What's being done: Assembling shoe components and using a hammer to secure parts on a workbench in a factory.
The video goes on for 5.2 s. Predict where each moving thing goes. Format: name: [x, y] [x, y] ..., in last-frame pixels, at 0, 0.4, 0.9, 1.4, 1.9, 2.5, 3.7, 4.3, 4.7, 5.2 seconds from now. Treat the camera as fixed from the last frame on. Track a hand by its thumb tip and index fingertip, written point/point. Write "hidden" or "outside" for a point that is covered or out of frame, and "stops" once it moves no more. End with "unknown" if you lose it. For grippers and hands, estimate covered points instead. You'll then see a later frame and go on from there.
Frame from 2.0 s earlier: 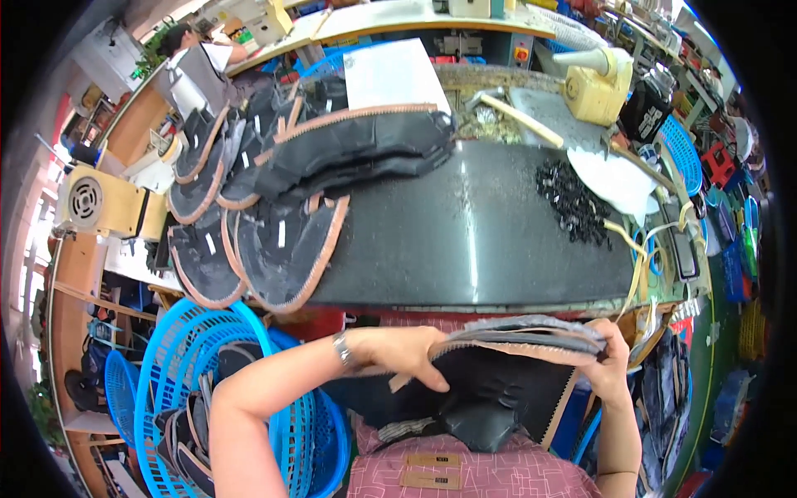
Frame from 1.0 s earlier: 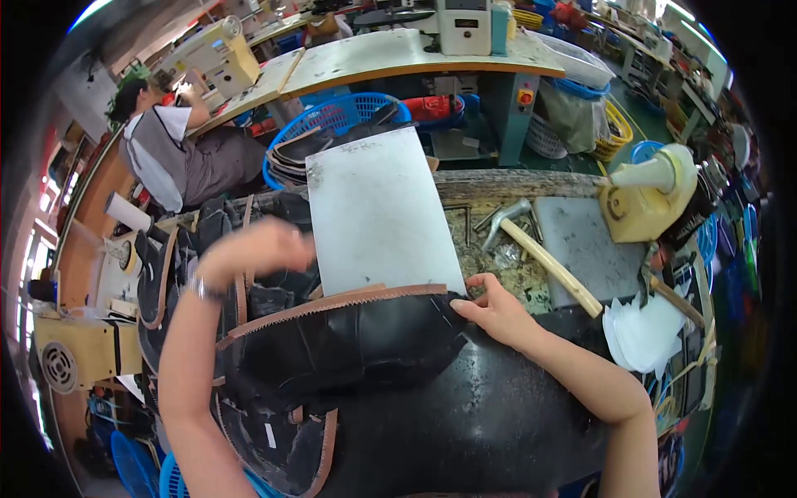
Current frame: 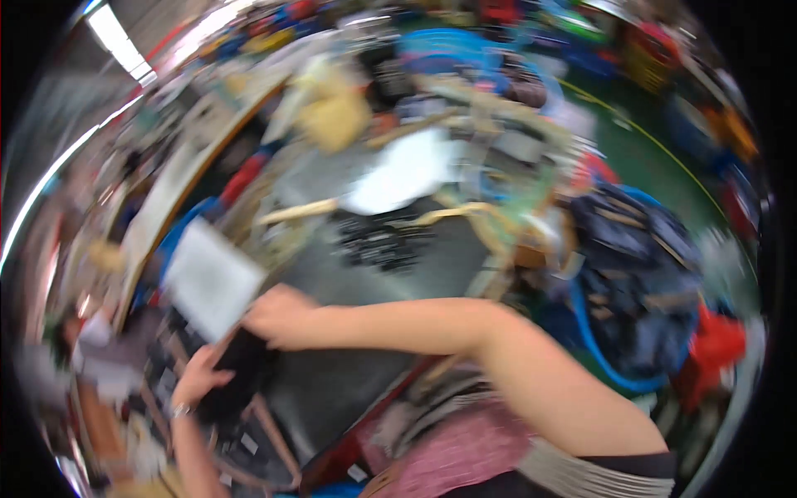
stack of long fur-lined black panels: [243, 361] [355, 337] [628, 235] [624, 252] [624, 252] [624, 252] [624, 252] hidden hidden hidden
long black fur-lined leather panel: [244, 360] [244, 360] [256, 330] [568, 288] [590, 315] [578, 352] [546, 378] [630, 230] [613, 243] hidden
left hand: [230, 381]/[221, 356] [369, 432]/[364, 423] [236, 373]/[232, 356] [489, 335]/[489, 317] [572, 332]/[567, 329] [546, 346]/[557, 336] [505, 353]/[498, 342] [477, 338]/[469, 304] [362, 355]/[353, 340] [225, 296]/[202, 304]
right hand: [273, 348]/[253, 328] [458, 272]/[434, 258] [657, 260]/[654, 241] [623, 300]/[645, 264] [600, 327]/[595, 302] [592, 356]/[586, 352] [556, 390]/[554, 392] [659, 248]/[653, 239] [644, 274]/[631, 274] [299, 213]/[289, 201]

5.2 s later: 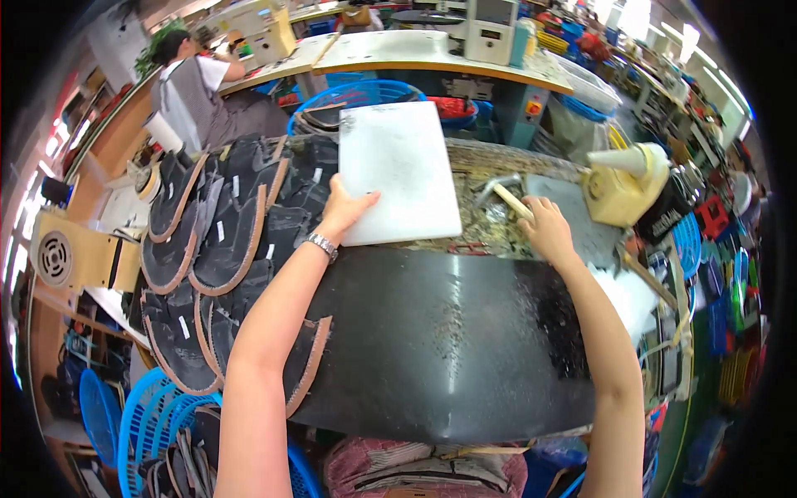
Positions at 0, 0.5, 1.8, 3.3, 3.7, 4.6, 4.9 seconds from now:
wooden-handled hammer: [513, 203] [515, 187] [514, 426] [517, 435] [513, 423] [500, 422] [506, 414]
white plastic board: [396, 174] [371, 206] stops
curved black shoe upper with tan trim: [293, 361] [293, 361] [466, 440] [477, 453] [466, 455] stops
left hand: [377, 194]/[342, 170] [264, 276]/[263, 267] [415, 274]/[418, 246] [449, 411]/[452, 398] [431, 427]/[442, 418] [436, 438]/[442, 425] [442, 439]/[445, 417]
right hand: [524, 222]/[528, 204] [524, 196]/[527, 187] [500, 426]/[504, 415] [492, 441]/[497, 429] [494, 439]/[490, 417] [494, 434]/[486, 412] [497, 426]/[491, 408]

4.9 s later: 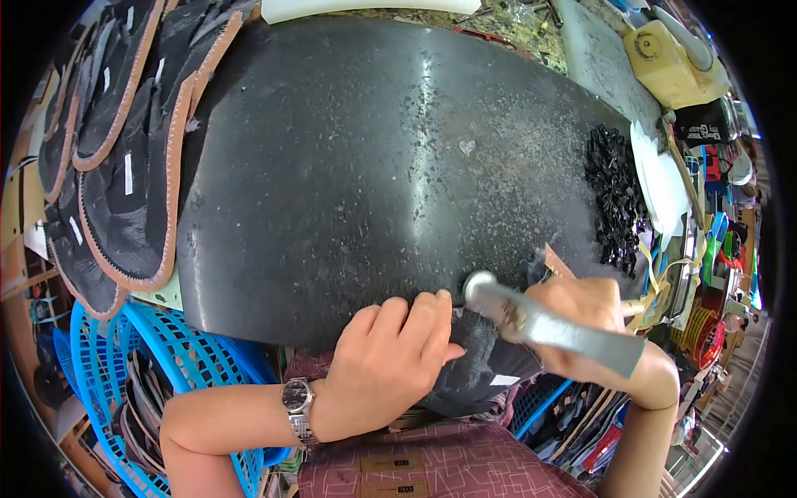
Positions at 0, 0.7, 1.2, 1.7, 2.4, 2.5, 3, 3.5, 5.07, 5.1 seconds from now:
wooden-handled hammer: [554, 324] [569, 342] [566, 349] [557, 360] [546, 361] [532, 375] [517, 375] [553, 351] [551, 345] [549, 344]
curved black shoe upper with tan trim: [479, 367] [503, 369] [521, 341] [508, 341] [479, 350] [474, 356] [439, 357] [446, 352] [498, 351] [496, 350]
left hand: [443, 345]/[450, 312] [473, 295]/[485, 288] [453, 324]/[475, 304] [457, 332]/[474, 308] [418, 342]/[431, 327] [410, 339]/[430, 323] [381, 345]/[411, 329] [417, 323]/[430, 305] [442, 340]/[457, 317] [440, 339]/[454, 316]
right hand: [529, 333]/[527, 306] [535, 343]/[547, 329] [541, 355]/[552, 323] [540, 359]/[547, 330] [527, 364]/[530, 336] [521, 371]/[523, 346] [508, 371]/[509, 344] [519, 372]/[517, 332] [529, 360]/[530, 318] [530, 360]/[530, 317]

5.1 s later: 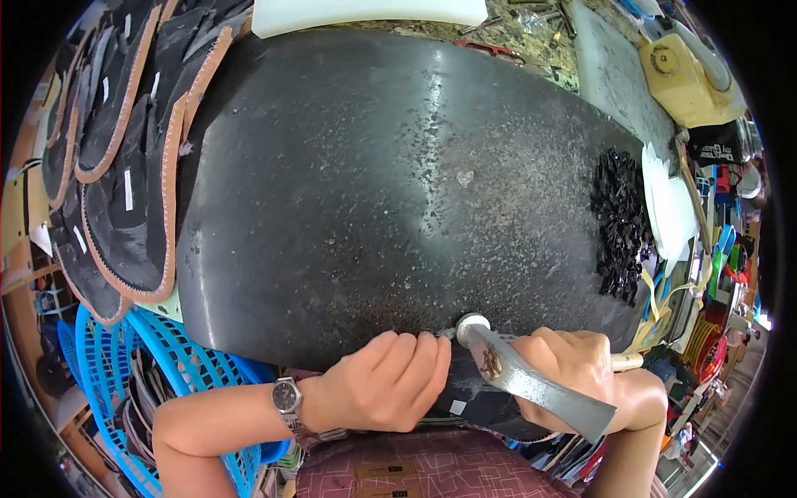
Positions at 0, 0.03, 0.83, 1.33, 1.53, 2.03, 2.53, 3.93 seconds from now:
wooden-handled hammer: [536, 378] [534, 378] [529, 377] [533, 377] [533, 371] [539, 363] [579, 335] [356, 356]
curved black shoe upper with tan trim: [473, 396] [472, 396] [483, 397] [494, 398] [508, 398] [512, 392] [499, 372] [456, 19]
curved black shoe upper with tan trim: [132, 209] [132, 209] [132, 209] [132, 209] [132, 209] [132, 209] [132, 209] [252, 166]
left hand: [428, 368]/[444, 347] [427, 366]/[441, 346] [430, 356]/[430, 333] [435, 355]/[441, 342] [432, 349]/[441, 340] [448, 380]/[446, 350] [469, 383]/[462, 320] [228, 325]/[194, 278]
right hand: [513, 391]/[516, 352] [514, 390]/[516, 351] [512, 383]/[516, 357] [520, 377]/[518, 350] [523, 376]/[518, 344] [524, 373]/[514, 341] [543, 348]/[557, 329] [291, 221]/[290, 187]

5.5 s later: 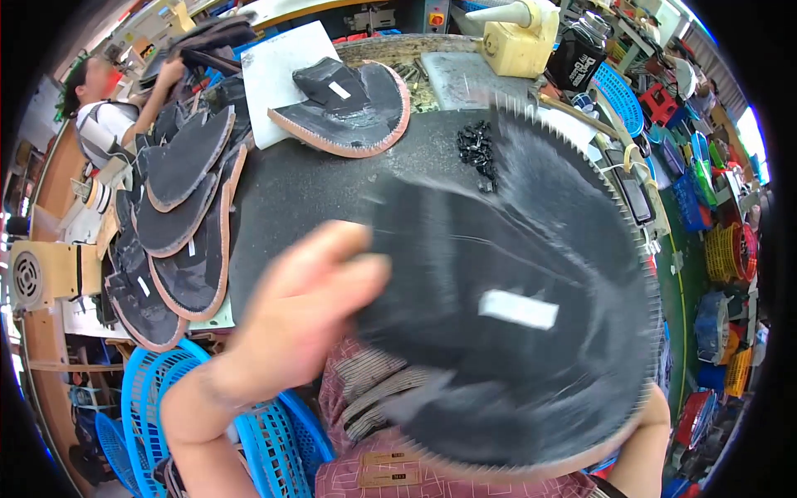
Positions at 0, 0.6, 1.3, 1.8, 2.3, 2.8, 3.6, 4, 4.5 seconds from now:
wooden-handled hammer: hidden [476, 273] [462, 246] [461, 251] [457, 253] [495, 253] [470, 246] [466, 252] [463, 257]
curved black shoe upper with tan trim: [517, 311] [448, 331] [442, 347] [456, 339] [464, 344] [445, 335] [451, 354] [443, 351] [439, 352]
left hand: [369, 265]/[369, 248] [394, 294]/[375, 269] [384, 286]/[389, 269] [388, 284]/[390, 266] [400, 291]/[395, 267] [408, 249]/[415, 238] [405, 280]/[404, 258] [388, 284]/[392, 268] [391, 277]/[386, 270]
right hand: [525, 329]/[514, 311] [467, 286]/[455, 263] [452, 260]/[442, 242] [454, 266]/[439, 242] [453, 259]/[439, 240] [473, 274]/[475, 261] [463, 254]/[452, 233] [463, 262]/[451, 240] [455, 271]/[447, 249]

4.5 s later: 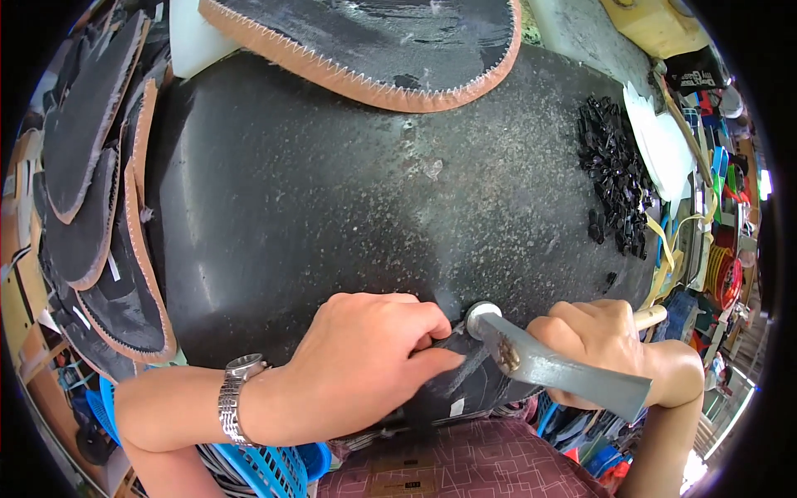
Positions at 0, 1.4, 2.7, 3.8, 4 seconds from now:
wooden-handled hammer: [557, 361] [550, 358] [513, 391] [567, 343] [563, 348]
curved black shoe upper with tan trim: [461, 380] [461, 381] [436, 396] [479, 364] [484, 367]
left hand: [443, 358]/[435, 337] [402, 361]/[402, 346] [385, 375]/[395, 349] [441, 350]/[447, 321] [451, 349]/[452, 321]
right hand: [536, 366]/[540, 341] [526, 369]/[530, 342] [501, 389]/[503, 373] [546, 352]/[542, 322] [547, 349]/[544, 317]

